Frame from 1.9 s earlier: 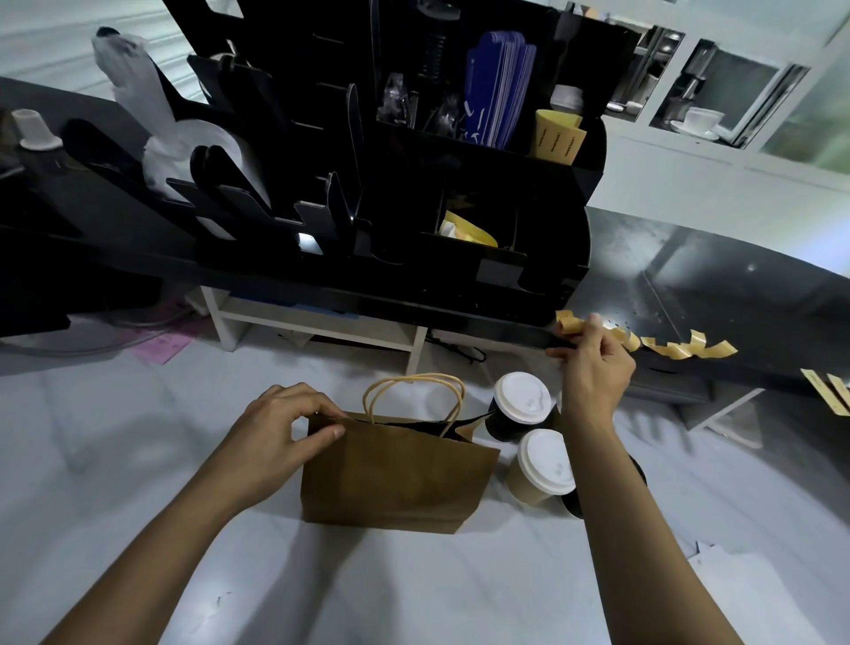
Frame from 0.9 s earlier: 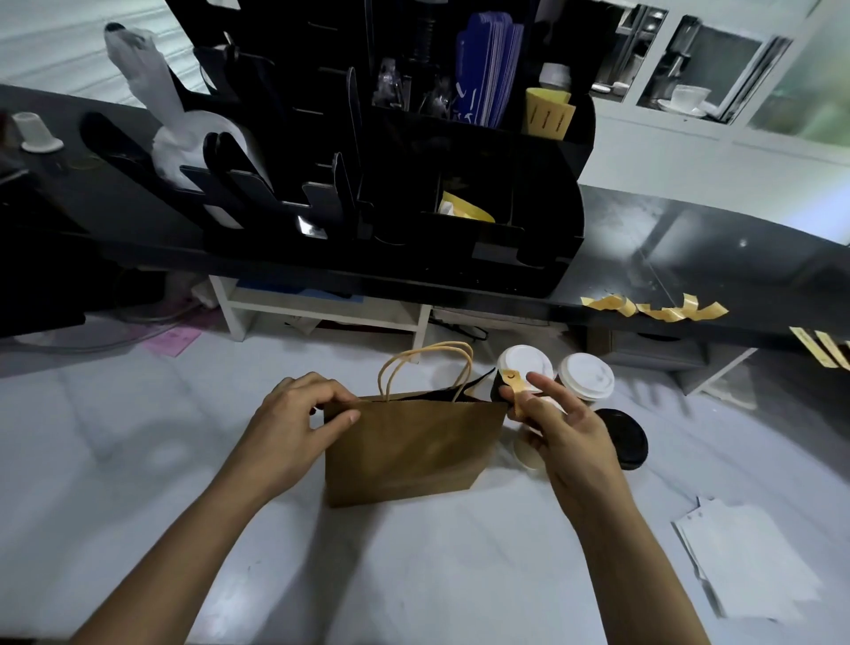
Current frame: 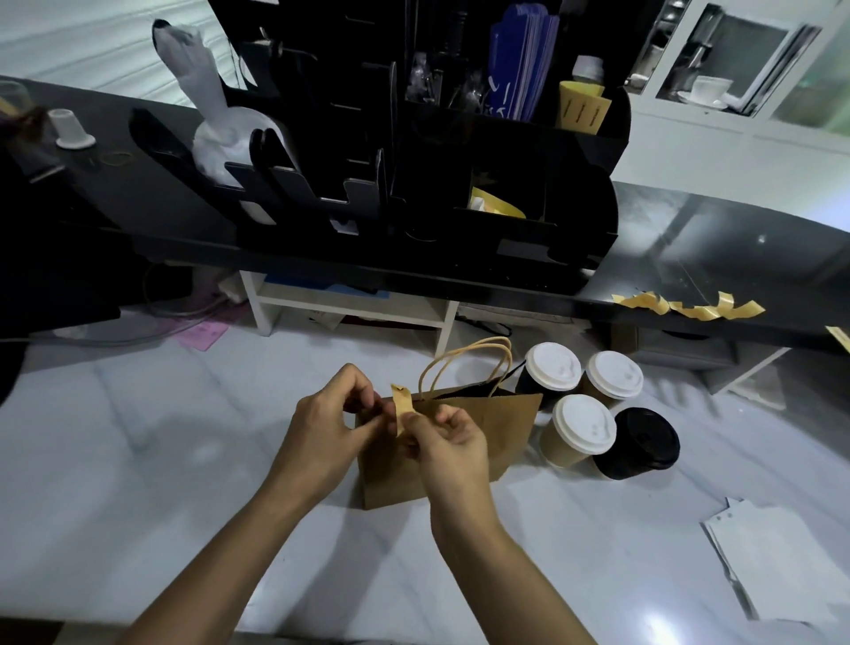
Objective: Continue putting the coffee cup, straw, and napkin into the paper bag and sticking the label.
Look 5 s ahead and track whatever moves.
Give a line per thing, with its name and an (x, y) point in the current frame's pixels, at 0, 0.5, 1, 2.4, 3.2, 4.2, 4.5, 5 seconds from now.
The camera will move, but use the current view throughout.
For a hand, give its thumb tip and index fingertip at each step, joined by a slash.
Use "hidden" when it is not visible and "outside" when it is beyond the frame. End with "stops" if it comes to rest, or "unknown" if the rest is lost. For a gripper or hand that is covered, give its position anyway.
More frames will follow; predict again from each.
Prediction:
left hand: (390, 417)/(370, 408) (392, 416)/(387, 391) (386, 412)/(400, 385) (386, 422)/(406, 402) (395, 412)/(405, 396) (407, 403)/(407, 399) (405, 402)/(404, 401) (399, 407)/(402, 400)
right hand: (404, 419)/(430, 418) (401, 398)/(422, 400) (399, 404)/(404, 404) (398, 414)/(414, 401) (413, 421)/(419, 422) (412, 421)/(416, 446) (411, 426)/(418, 449) (411, 429)/(418, 451)

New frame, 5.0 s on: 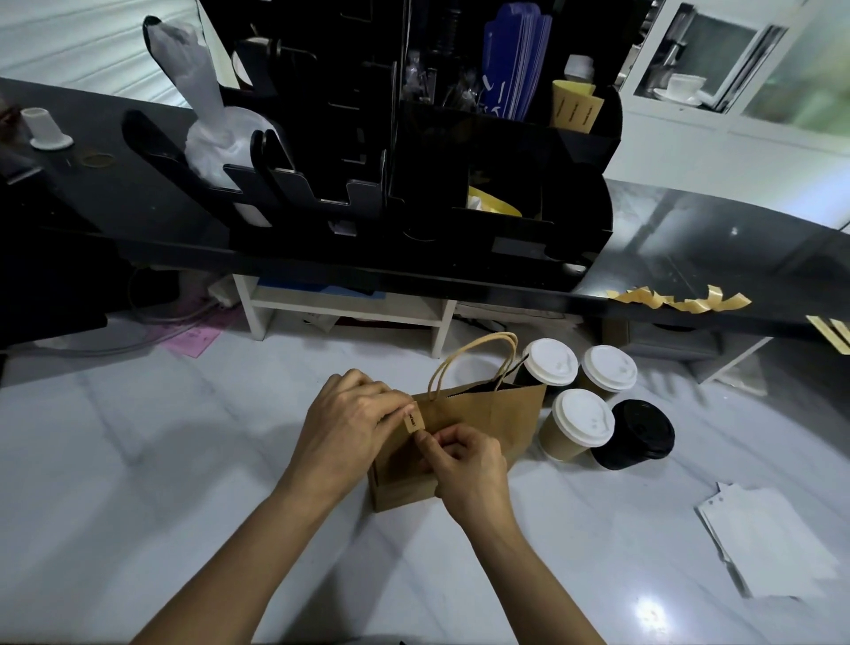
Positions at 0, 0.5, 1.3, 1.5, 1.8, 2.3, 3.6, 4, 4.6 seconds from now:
tan sticker label with text: (413, 420) (405, 415) (393, 407) stops
tan sticker label with C mark: (630, 295) (630, 295) (630, 295) (630, 295) (630, 295) (630, 295) (628, 293) (626, 291) (625, 277)
left hand: (407, 409)/(409, 402) (401, 392)/(407, 377) (485, 407)/(487, 341) (496, 405)/(492, 333) (504, 395)/(493, 319) (501, 392)/(499, 330) (504, 395)/(504, 353) stops
right hand: (418, 430)/(426, 452) (500, 421)/(497, 439) (527, 412)/(524, 403) (523, 410)/(521, 403) (521, 407)/(524, 397) (518, 395)/(522, 377) (630, 294)/(631, 293) (633, 296)/(631, 294) (639, 284)/(633, 286)

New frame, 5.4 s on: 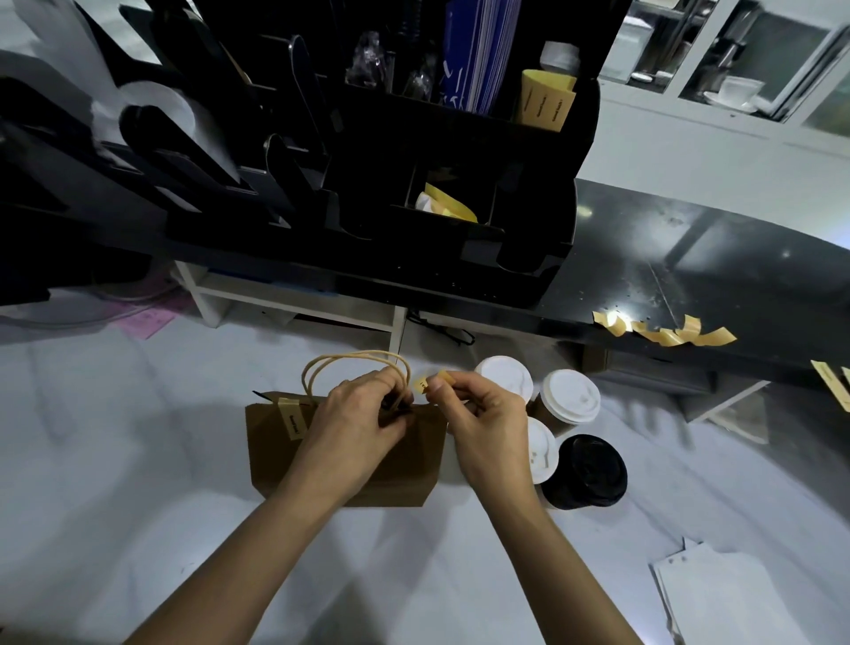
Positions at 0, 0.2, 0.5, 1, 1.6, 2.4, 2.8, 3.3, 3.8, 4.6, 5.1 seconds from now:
tan sticker label with C mark: (434, 382) (426, 382) (422, 388) (412, 403) (422, 413) (429, 413) (427, 409) (417, 415) (364, 443) stops
left hand: (410, 415)/(412, 398) (412, 413)/(418, 377) (414, 408)/(423, 386) (412, 403)/(427, 393) (414, 404)/(433, 389) (427, 403)/(431, 402) (425, 403)/(427, 407) (415, 418)/(415, 368) (326, 427)/(333, 411) (287, 490)/(260, 433) (269, 463)/(237, 407)
right hand: (437, 381)/(430, 382) (433, 384)/(426, 382) (428, 392)/(424, 389) (425, 420)/(429, 411) (431, 446)/(431, 437) (440, 419)/(448, 423) (423, 423)/(429, 426) (425, 426)/(431, 425) (420, 433)/(449, 409) (404, 471)/(431, 440) (391, 472)/(434, 422)

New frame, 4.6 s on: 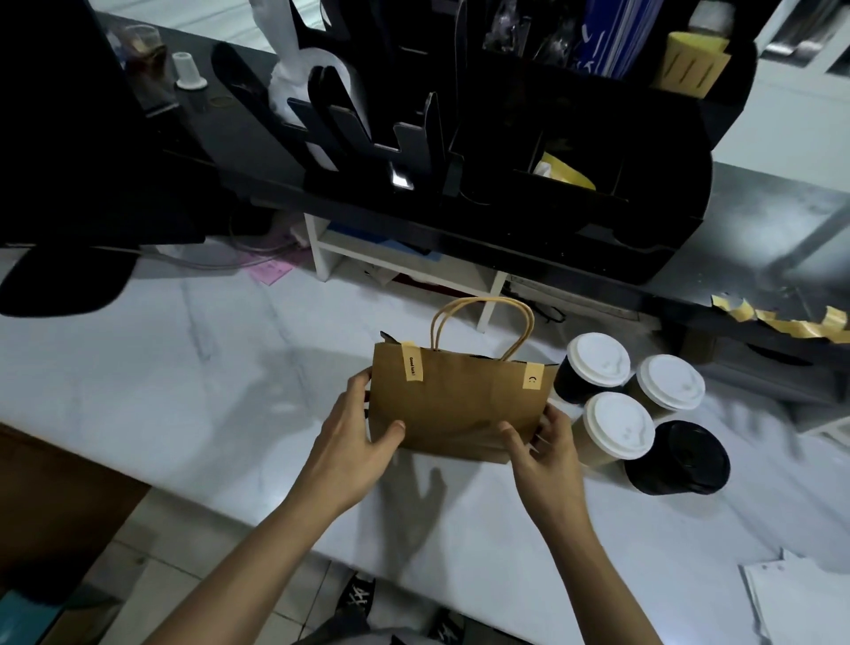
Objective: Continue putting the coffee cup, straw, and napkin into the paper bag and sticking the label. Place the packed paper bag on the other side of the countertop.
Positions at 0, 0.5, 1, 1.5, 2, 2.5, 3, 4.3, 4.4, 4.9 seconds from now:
brown paper bag with handles: (460, 402) (451, 387) (480, 378) (569, 443) (798, 625) outside hidden hidden hidden hidden
left hand: (400, 420)/(380, 368) (390, 393)/(369, 340) (424, 384)/(405, 318) (500, 416)/(496, 350) (703, 565)/(713, 481) outside unknown
right hand: (502, 423)/(529, 400) (494, 420)/(539, 380) (533, 416)/(589, 385) (623, 503)/(697, 488) outside unknown

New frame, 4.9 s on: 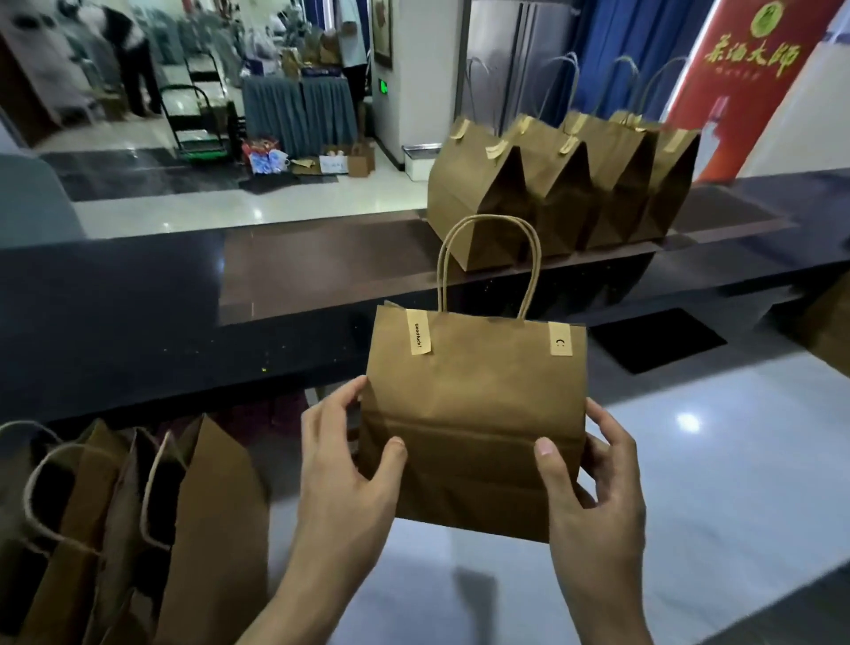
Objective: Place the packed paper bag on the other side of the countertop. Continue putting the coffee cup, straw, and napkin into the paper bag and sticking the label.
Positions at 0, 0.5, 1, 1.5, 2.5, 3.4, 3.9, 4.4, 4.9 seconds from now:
brown paper bag with handles: (474, 420) (469, 299) (440, 242) (415, 235) (409, 214) (403, 209) stops
left hand: (397, 436)/(372, 380) (407, 282)/(396, 245) (398, 228)/(380, 186) (423, 233)/(393, 198) (406, 246)/(389, 209) (387, 262)/(366, 221) (329, 297)/(303, 250) (254, 353)/(219, 295) (121, 427)/(92, 374)
right hand: (549, 445)/(590, 401) (547, 292)/(575, 259) (496, 253)/(514, 230) (431, 272)/(432, 244) (434, 252)/(458, 220) (427, 240)/(450, 211) (380, 257)/(398, 224) (279, 315)/(283, 280) (227, 367)/(210, 348)

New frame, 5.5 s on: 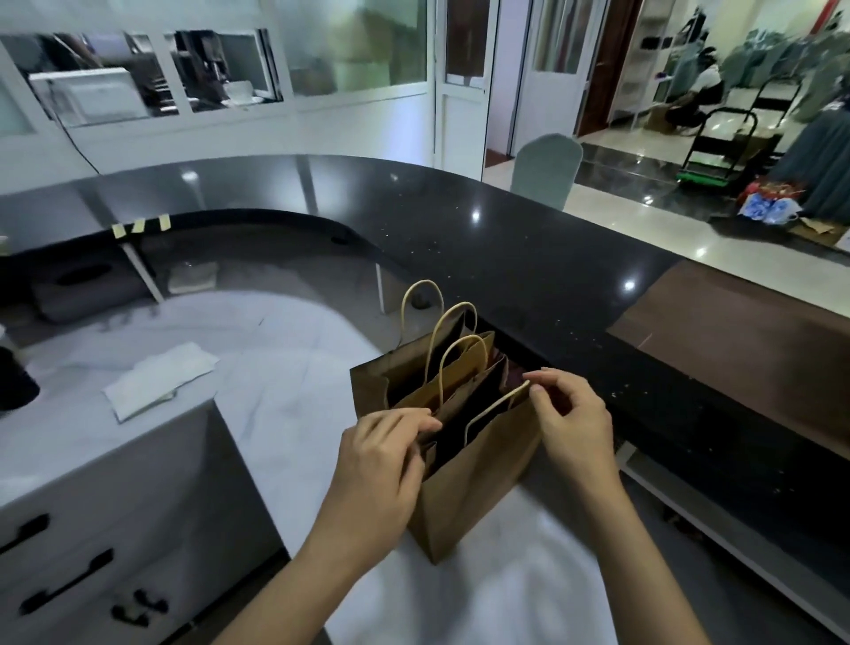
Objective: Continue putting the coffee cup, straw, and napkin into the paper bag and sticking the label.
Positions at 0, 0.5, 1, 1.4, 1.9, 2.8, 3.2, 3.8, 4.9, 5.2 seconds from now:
brown paper bag with cup holder inside: (478, 459) (473, 478) (466, 490) (464, 501) (416, 509) (271, 527) (153, 546) (26, 568) outside outside
left hand: (413, 447)/(445, 428) (410, 468)/(422, 449) (400, 500)/(404, 467) (394, 564)/(398, 474) (299, 601)/(314, 499) outside/(8, 562) outside outside outside outside
right hand: (533, 386)/(523, 378) (526, 414)/(519, 418) (545, 464)/(522, 432) (559, 498)/(536, 430) (494, 509)/(463, 436) (265, 517)/(229, 456) (57, 546)/(23, 484) outside outside outside

